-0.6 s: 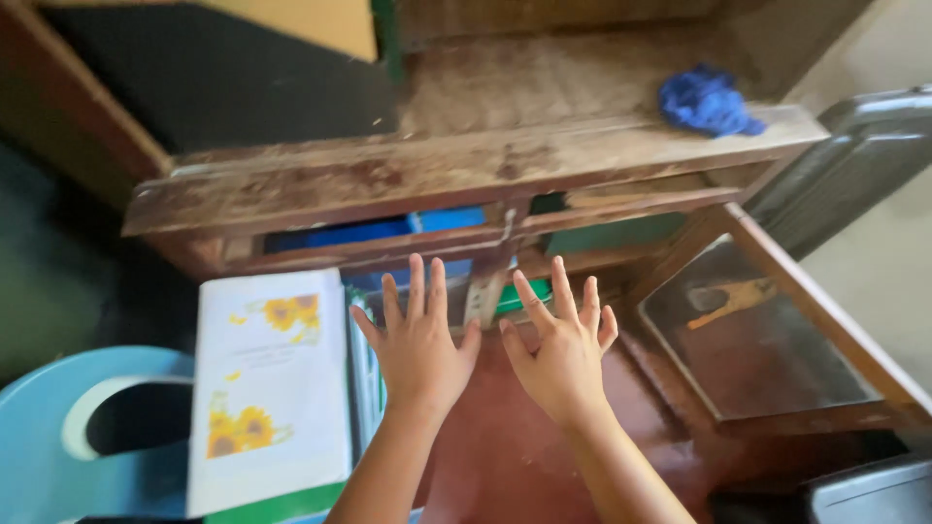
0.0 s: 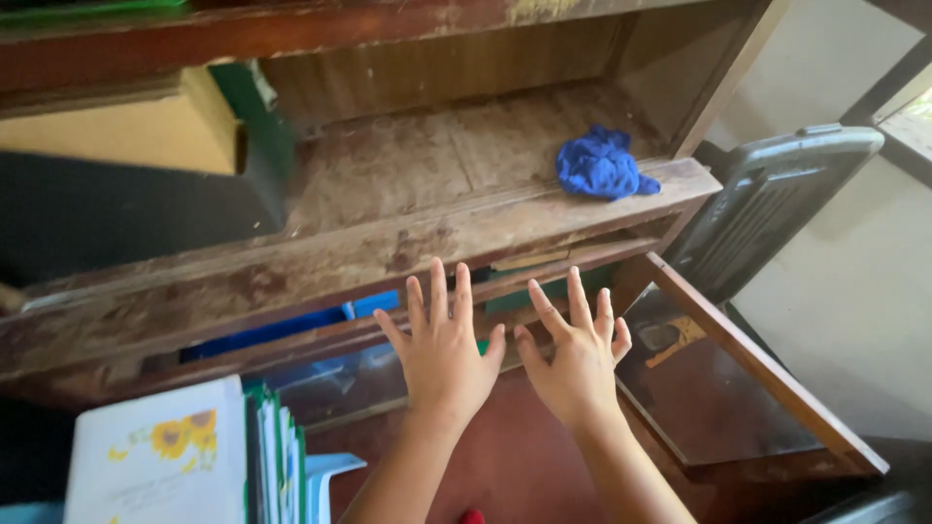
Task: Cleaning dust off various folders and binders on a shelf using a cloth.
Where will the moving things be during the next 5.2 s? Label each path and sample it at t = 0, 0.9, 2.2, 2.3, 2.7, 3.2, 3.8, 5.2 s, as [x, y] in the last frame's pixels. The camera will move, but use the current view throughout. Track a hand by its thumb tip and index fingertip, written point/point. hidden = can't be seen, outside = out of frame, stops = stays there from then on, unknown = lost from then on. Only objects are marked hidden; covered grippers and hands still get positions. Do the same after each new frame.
left hand: [497, 333]/[461, 268] [559, 183]/[532, 128] [581, 11]/outside outside outside outside outside outside
right hand: [518, 339]/[528, 288] [570, 182]/[574, 142] [600, 20]/outside outside outside outside outside outside

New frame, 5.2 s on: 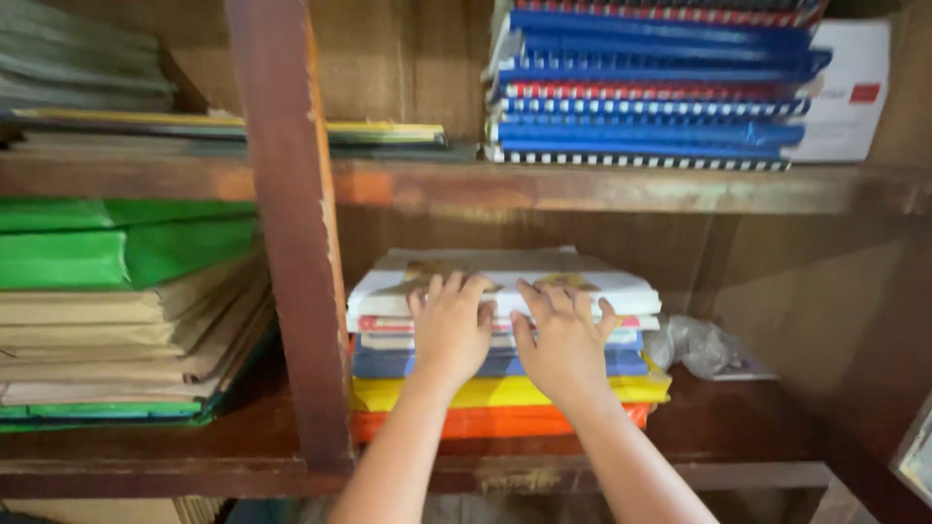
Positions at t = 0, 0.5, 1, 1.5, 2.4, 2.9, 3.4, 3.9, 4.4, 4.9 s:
white sunflower-print folder with papers: [504, 287] [500, 286] [504, 276] [541, 296] [538, 294] [560, 311] [577, 304] [566, 302] [555, 295] [579, 297]
left hand: [490, 310]/[488, 293] [495, 308]/[493, 288] [500, 283]/[487, 258] [498, 322]/[510, 284] [509, 327]/[506, 289] [528, 350]/[525, 303] [520, 337]/[539, 295] [496, 341]/[499, 277] [499, 341]/[496, 288] [508, 360]/[522, 292]
right hand: [518, 320]/[521, 286] [517, 315]/[525, 282] [525, 301]/[526, 267] [563, 326]/[561, 292] [555, 333]/[559, 290] [569, 346]/[559, 281] [590, 340]/[583, 297] [555, 341]/[574, 253] [542, 339]/[544, 286] [579, 341]/[574, 289]

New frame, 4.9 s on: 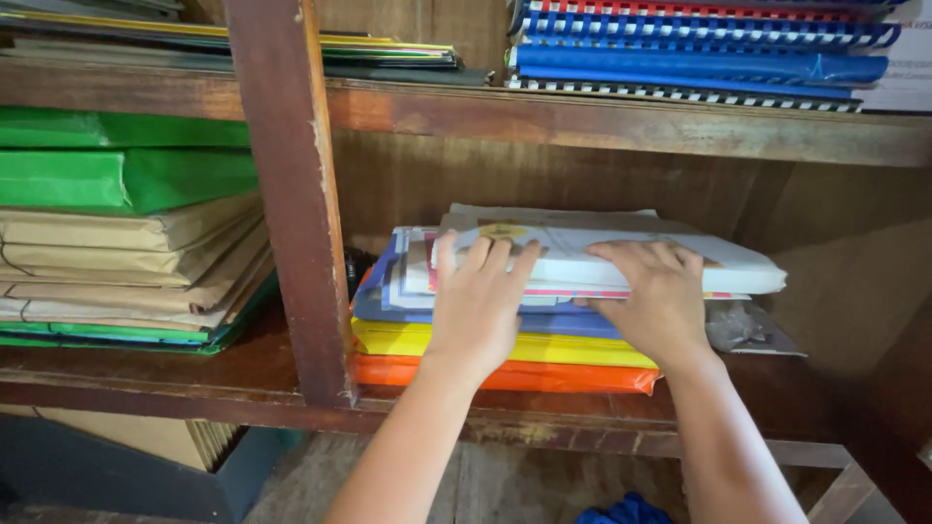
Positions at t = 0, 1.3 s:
white sunflower-print folder with papers: [594, 258] [611, 310]
left hand: [510, 318]/[529, 247] [524, 375]/[542, 332]
right hand: [588, 305]/[589, 248] [583, 398]/[576, 309]

